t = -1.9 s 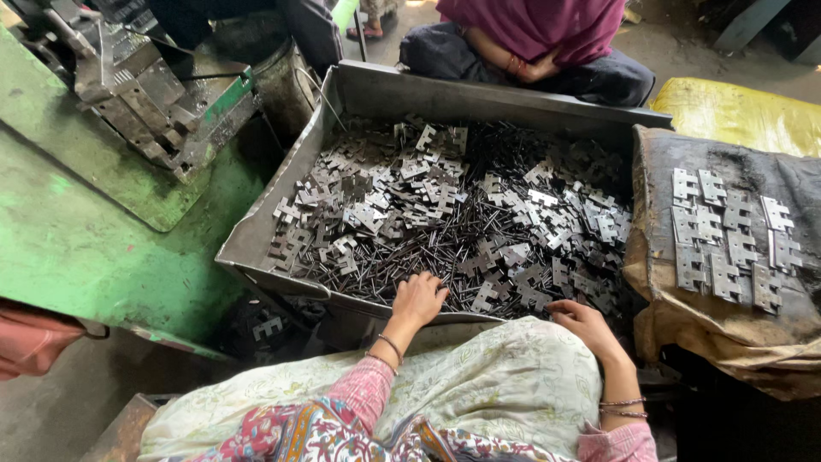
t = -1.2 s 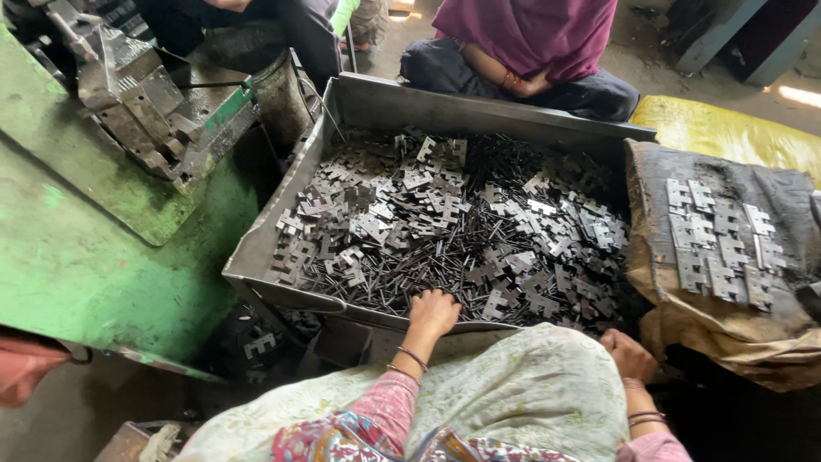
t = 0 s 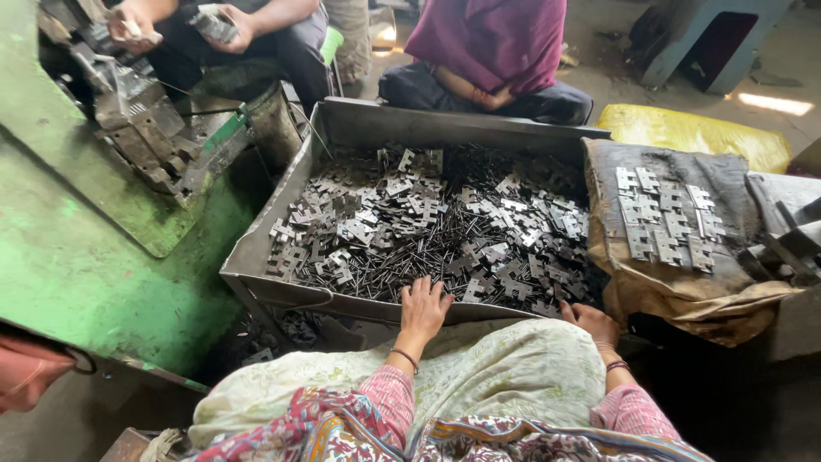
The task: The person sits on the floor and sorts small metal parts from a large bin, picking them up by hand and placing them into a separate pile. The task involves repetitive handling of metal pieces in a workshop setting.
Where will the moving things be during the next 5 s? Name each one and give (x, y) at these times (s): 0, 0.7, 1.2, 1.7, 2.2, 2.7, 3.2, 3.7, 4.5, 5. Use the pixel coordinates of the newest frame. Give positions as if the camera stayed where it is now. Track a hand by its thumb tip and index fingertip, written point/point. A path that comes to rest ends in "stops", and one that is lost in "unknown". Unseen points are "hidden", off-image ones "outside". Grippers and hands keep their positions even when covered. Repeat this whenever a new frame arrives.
left hand: (453, 295)/(440, 281) (467, 326)/(460, 301) (462, 319)/(459, 292) (452, 330)/(454, 293) (458, 317)/(466, 278) (460, 310)/(463, 275) (465, 303)/(458, 279) (469, 307)/(462, 289) (471, 312)/(456, 325) (434, 293)/(431, 291)
right hand: (562, 303)/(569, 313) (522, 336)/(527, 318) (515, 336)/(519, 300) (518, 341)/(518, 298) (537, 323)/(541, 286) (537, 326)/(544, 284) (542, 325)/(551, 280) (550, 325)/(551, 295) (539, 313)/(549, 333) (532, 320)/(550, 339)

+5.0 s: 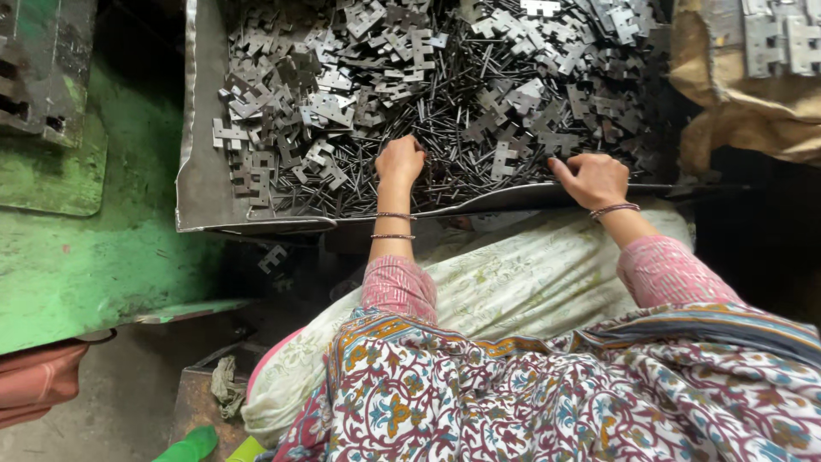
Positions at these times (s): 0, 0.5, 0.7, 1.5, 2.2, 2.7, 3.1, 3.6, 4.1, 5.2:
notched steel hinge leaf: hidden hidden (374, 104) (374, 118) hidden hidden hidden hidden (463, 158) (471, 157)
notched steel hinge leaf: hidden hidden hidden hidden hidden hidden hidden hidden (569, 140) (522, 146)
left hand: (422, 153)/(418, 151) (398, 141)/(393, 134) (387, 128)/(382, 112) (384, 149)/(386, 133) (454, 131)/(456, 126) (450, 148)/(454, 147) (454, 150)/(448, 154) (453, 146)/(458, 134) (478, 158)/(476, 153) (482, 153)/(481, 152)
right hand: (551, 164)/(573, 177) (565, 165)/(581, 166) (571, 169)/(583, 171) (558, 166)/(565, 174) (554, 167)/(559, 177) (552, 166)/(559, 176) (553, 166)/(559, 176) (559, 165)/(565, 177) (567, 149)/(566, 137) (530, 160)/(528, 151)

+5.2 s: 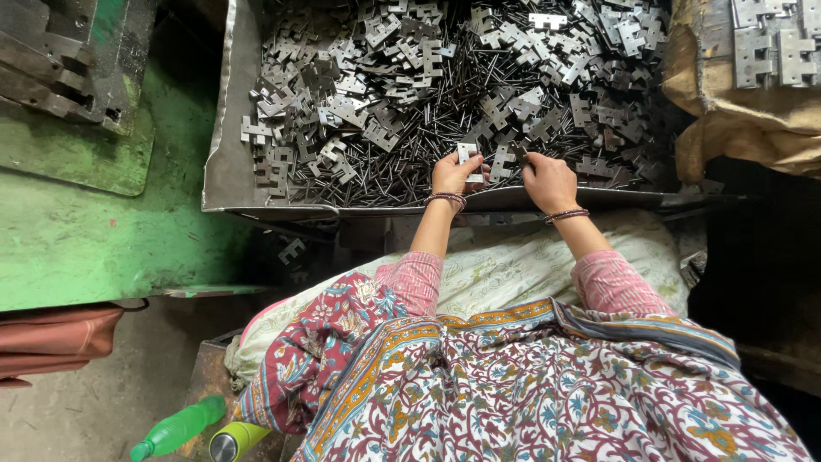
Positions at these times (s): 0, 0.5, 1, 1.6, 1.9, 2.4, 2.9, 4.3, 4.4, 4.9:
notched steel hinge leaf: (520, 151) (517, 154) (519, 152) (519, 158) (518, 162) (520, 164) (527, 164) (494, 163) (495, 162) (479, 154)
left hand: (480, 158)/(480, 157) (471, 163)/(473, 151) (468, 158)/(470, 155) (481, 160)/(477, 156) (477, 159)/(478, 157) (484, 163)/(479, 154) (463, 144)/(479, 155) (470, 149)/(477, 153) (471, 149)/(476, 151) (459, 146)/(464, 150)
right hand: (526, 166)/(526, 157) (527, 170)/(526, 163) (527, 170)/(526, 167) (527, 170)/(521, 161) (526, 170)/(521, 162) (526, 171)/(520, 160) (524, 174)/(516, 148) (494, 167)/(490, 146) (489, 166)/(493, 141) (469, 170)/(473, 145)

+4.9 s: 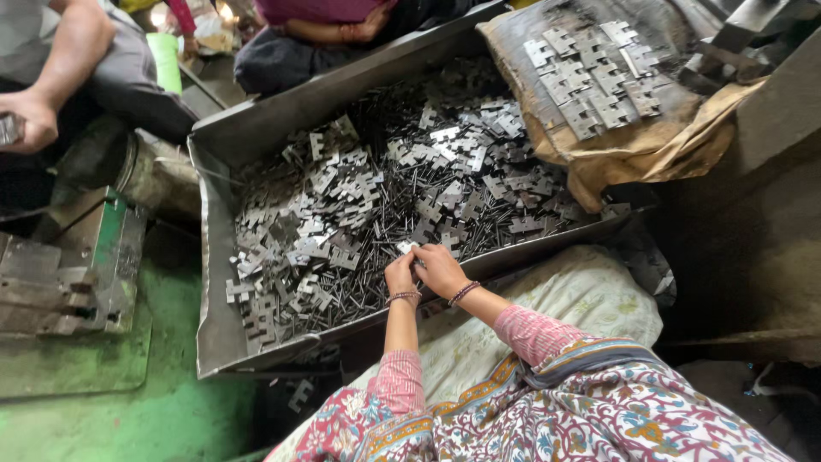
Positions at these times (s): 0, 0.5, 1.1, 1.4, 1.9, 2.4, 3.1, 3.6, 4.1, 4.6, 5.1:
notched steel hinge leaf: (407, 248) (412, 245) (509, 69) (572, 15) outside outside hidden hidden hidden hidden hidden
notched steel hinge leaf: (414, 253) (425, 248) (516, 72) (576, 16) outside outside hidden hidden hidden hidden hidden
notched steel hinge leaf: hidden hidden hidden hidden hidden hidden hidden hidden (328, 276) (359, 267) (370, 263)
left hand: (410, 251)/(416, 253) (414, 249)/(419, 253) (448, 253)/(442, 261) (446, 253)/(442, 263) (445, 255)/(440, 265) (452, 255)/(447, 264) (428, 281)/(424, 286) (367, 303)/(363, 303) (342, 280)/(324, 283) (357, 274)/(362, 264) (395, 272)/(396, 266)
right hand: (418, 267)/(414, 247) (421, 257)/(419, 243) (519, 88)/(518, 75) (572, 28)/(576, 17) (590, 3)/outside (419, 151)/(416, 152) (464, 295)/(458, 272) (458, 281)/(481, 282) (448, 282)/(471, 280) (451, 283)/(471, 281) (453, 276)/(471, 274)

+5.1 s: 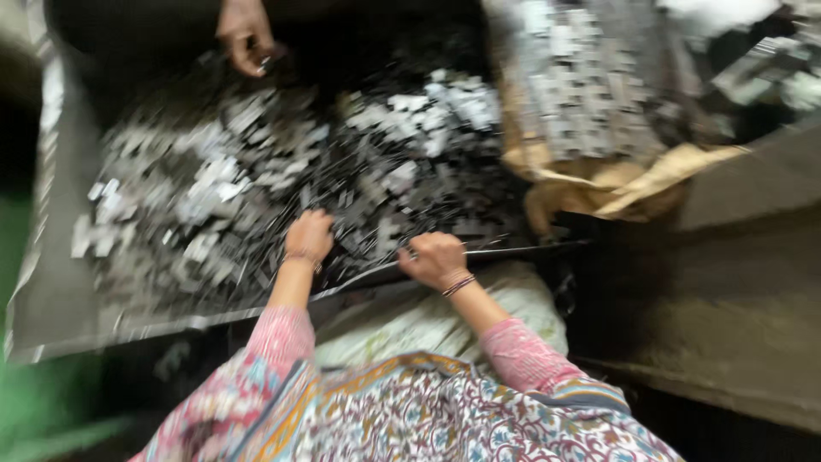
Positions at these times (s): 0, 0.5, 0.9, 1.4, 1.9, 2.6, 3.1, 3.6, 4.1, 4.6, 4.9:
notched steel hinge leaf: (301, 216) (320, 215) (360, 216) (364, 215) (367, 229) (368, 232) (370, 229) (371, 236) (374, 238) (375, 231) (370, 226)
left hand: (328, 233)/(330, 225) (312, 201)/(315, 198) (374, 219)/(374, 222) (372, 219)/(376, 218) (362, 221)/(365, 217) (360, 226)/(362, 221) (366, 225)/(368, 221) (366, 227)/(368, 221) (367, 231)/(370, 225) (371, 222)/(374, 217) (364, 222)/(366, 212)
right hand: (401, 253)/(420, 254) (397, 257)/(418, 257) (400, 243)/(412, 240) (412, 234)/(411, 225) (387, 239)/(384, 226) (391, 240)/(388, 226) (393, 239)/(389, 225) (402, 236)/(397, 225) (434, 202)/(431, 182) (433, 212)/(429, 207) (437, 208)/(435, 205)

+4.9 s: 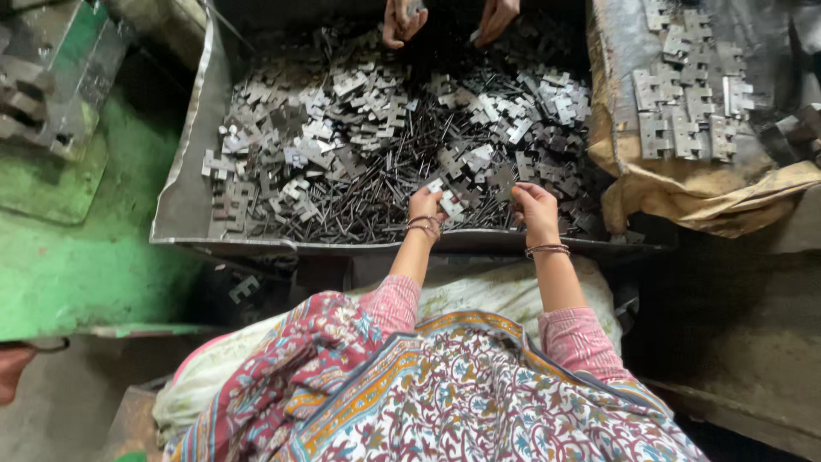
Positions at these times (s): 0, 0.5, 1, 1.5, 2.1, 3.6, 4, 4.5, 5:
notched steel hinge leaf: (445, 198) (445, 197) (445, 197) (447, 196) (426, 181) (445, 186) (469, 167) (664, 44) hidden
notched steel hinge leaf: (504, 181) (460, 186) (469, 196) (473, 183) (422, 179) (452, 195) (474, 177) (667, 53) hidden
left hand: (441, 192)/(444, 183) (438, 191)/(442, 183) (437, 190)/(442, 183) (439, 187)/(445, 182) (434, 183)/(444, 185) (437, 185)/(445, 185) (458, 187)/(460, 178) (495, 209)/(490, 206) (492, 205)/(483, 212)
right hand: (516, 187)/(514, 185) (479, 182)/(472, 173) (477, 187)/(474, 185) (475, 185)/(469, 175) (443, 199)/(433, 199) (450, 202)/(452, 187) (480, 193)/(482, 178) (659, 61)/(666, 46) (648, 55)/(654, 40)

